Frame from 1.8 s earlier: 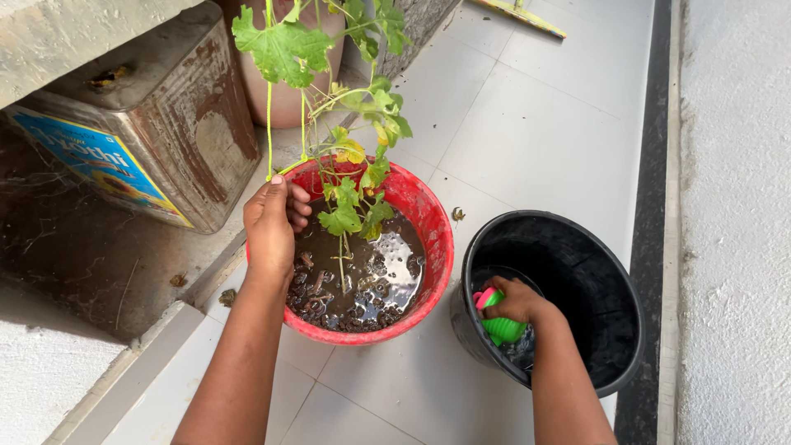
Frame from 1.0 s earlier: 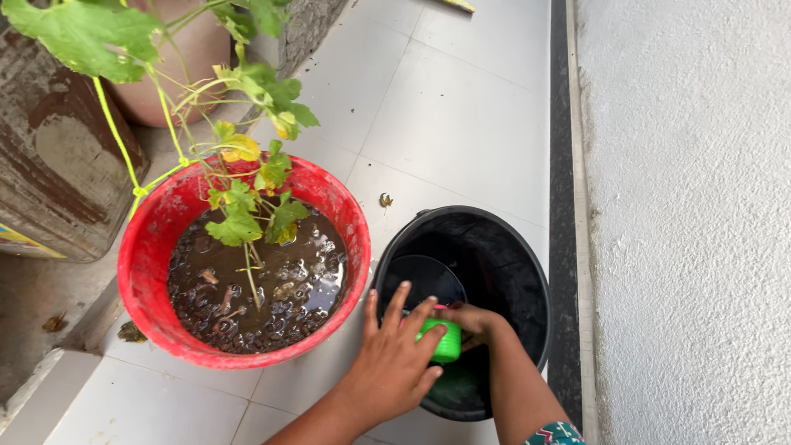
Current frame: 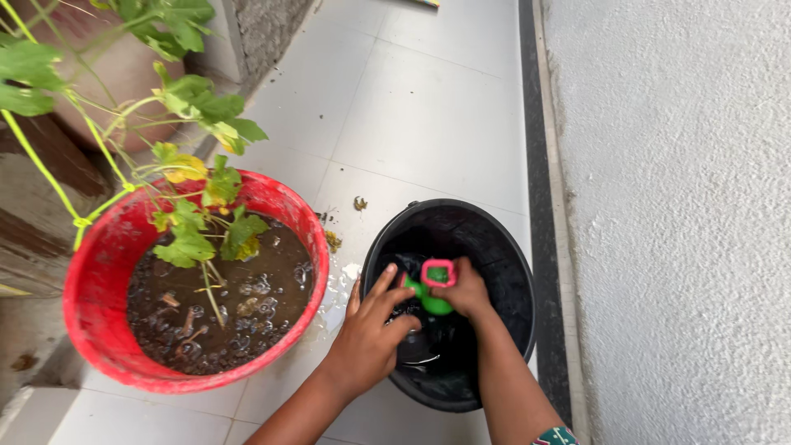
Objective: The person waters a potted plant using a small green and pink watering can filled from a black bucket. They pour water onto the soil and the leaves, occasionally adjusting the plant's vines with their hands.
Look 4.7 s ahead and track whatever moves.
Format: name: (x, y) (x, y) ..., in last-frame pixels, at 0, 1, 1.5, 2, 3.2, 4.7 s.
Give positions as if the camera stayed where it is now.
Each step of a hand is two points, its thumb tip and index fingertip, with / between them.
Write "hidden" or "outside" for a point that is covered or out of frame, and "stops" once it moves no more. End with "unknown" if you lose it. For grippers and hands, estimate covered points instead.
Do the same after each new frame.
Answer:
green and pink watering can: (435, 288) (407, 203) (397, 189) (309, 18) outside outside
black bucket: (447, 304) (397, 323) stops
leafy green vine: (179, 124) (179, 124) (156, 79) (156, 87) (90, 89) (76, 77)
left hand: (387, 332)/(411, 326) outside/(1, 71) (33, 124)/(129, 115) (104, 136)/(160, 148) (7, 107)/(74, 119) (15, 115)/(72, 114)
right hand: (432, 293)/(452, 267) (407, 207)/(433, 166) (385, 199)/(425, 144) (290, 41)/outside outside outside

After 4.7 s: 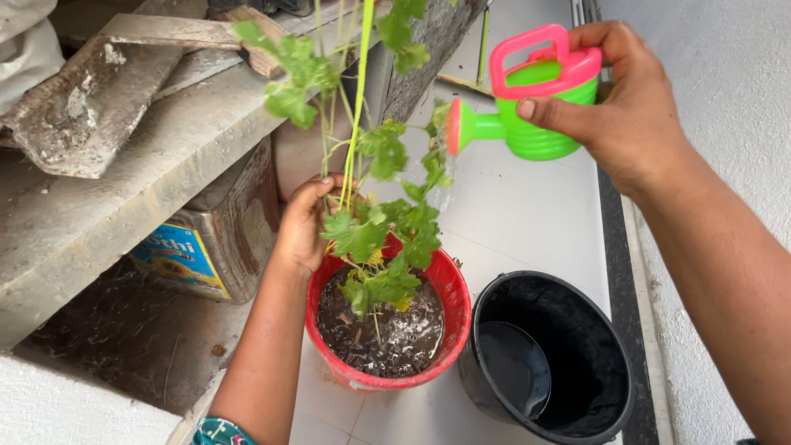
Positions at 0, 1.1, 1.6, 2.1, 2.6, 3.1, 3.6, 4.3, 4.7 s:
green and pink watering can: (541, 103) (532, 127) (519, 158) (546, 159) (580, 129) (598, 111) outside outside outside
leafy green vine: (371, 167) (371, 164) (369, 161) (374, 148) (358, 111) (362, 76) (422, 122) (417, 120) (413, 122)
left hand: (326, 182)/(347, 183) (330, 172)/(349, 173) (322, 172)/(339, 174) (342, 186)/(348, 170) (330, 115)/(265, 97) (392, 63)/(298, 2) (431, 146)/(432, 74) (413, 144)/(417, 90) (404, 147)/(399, 78)
right hand: (524, 107)/(560, 51) (509, 143)/(555, 82) (497, 178)/(540, 117) (537, 162)/(567, 119) (571, 135)/(598, 85) (584, 123)/(613, 65) outside outside outside

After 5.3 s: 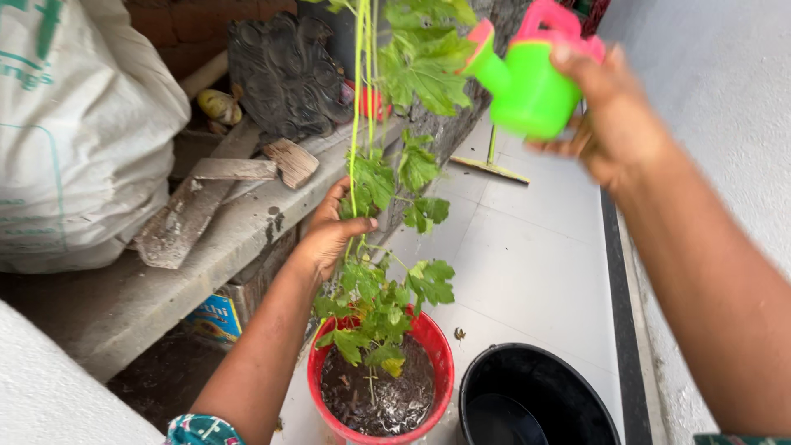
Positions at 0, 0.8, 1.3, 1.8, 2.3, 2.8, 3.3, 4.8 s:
green and pink watering can: (539, 82) (549, 368) (541, 417) (524, 431) outside (517, 382) (573, 331) outside
black bucket: (538, 403) (538, 403) (542, 405) (551, 407) (569, 404) (573, 370) hidden hidden
leafy green vine: (389, 192) (379, 248) (379, 248) (379, 248) (379, 248) (379, 248) (379, 248) (335, 87)
left hand: (374, 225)/(361, 177) (542, 421)/(545, 400) outside outside outside outside (530, 424)/(537, 413) outside
right hand: (554, 51)/(559, 51) (548, 377)/(541, 346) (548, 431)/(531, 395) (535, 437)/(510, 409) outside/(498, 441) (517, 404)/(525, 366) (574, 349)/(587, 304) outside

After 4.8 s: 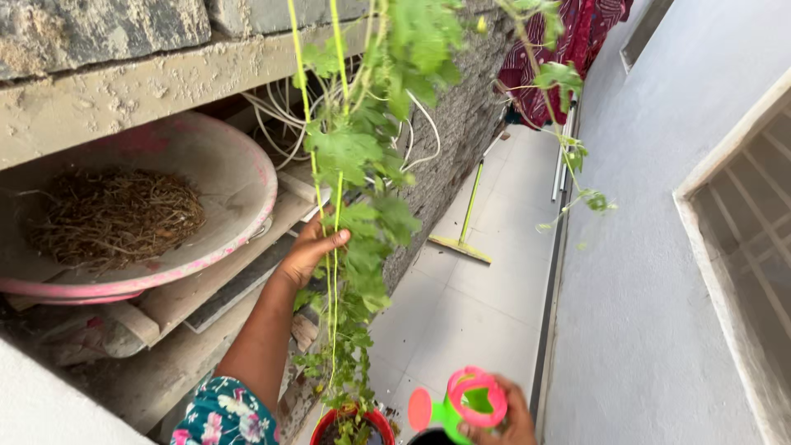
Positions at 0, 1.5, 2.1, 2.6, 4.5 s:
green and pink watering can: (470, 405) (501, 152) (490, 192) (478, 213) outside
leafy green vine: (362, 216) (386, 195) (374, 204) (369, 208) (392, 160)
left hand: (347, 233)/(338, 206) (326, 196)/(371, 202) (317, 190)/(365, 201) (319, 192)/(365, 200) (344, 181)/(373, 192)
right hand: (463, 421)/(490, 379) (479, 173)/(518, 102) (472, 210)/(502, 149) (461, 231)/(489, 170) outside

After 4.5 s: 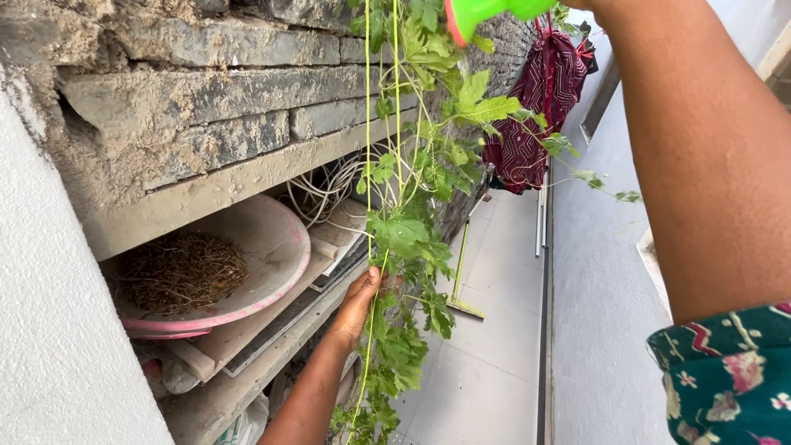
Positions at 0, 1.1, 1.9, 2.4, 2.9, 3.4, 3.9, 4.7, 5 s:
green and pink watering can: (509, 5) (643, 219) (438, 373) (446, 397) outside outside outside outside outside
leafy green vine: (405, 241) (396, 265) (370, 276) outside stops
left hand: (372, 267)/(392, 272) (369, 272)/(354, 251) (354, 351)/(356, 344) (340, 384)/(348, 374) outside/(300, 444) outside outside outside outside
right hand: (487, 9)/(525, 7) (523, 161)/(580, 109) (413, 384)/(430, 334) (430, 384)/(457, 357) outside outside outside outside outside

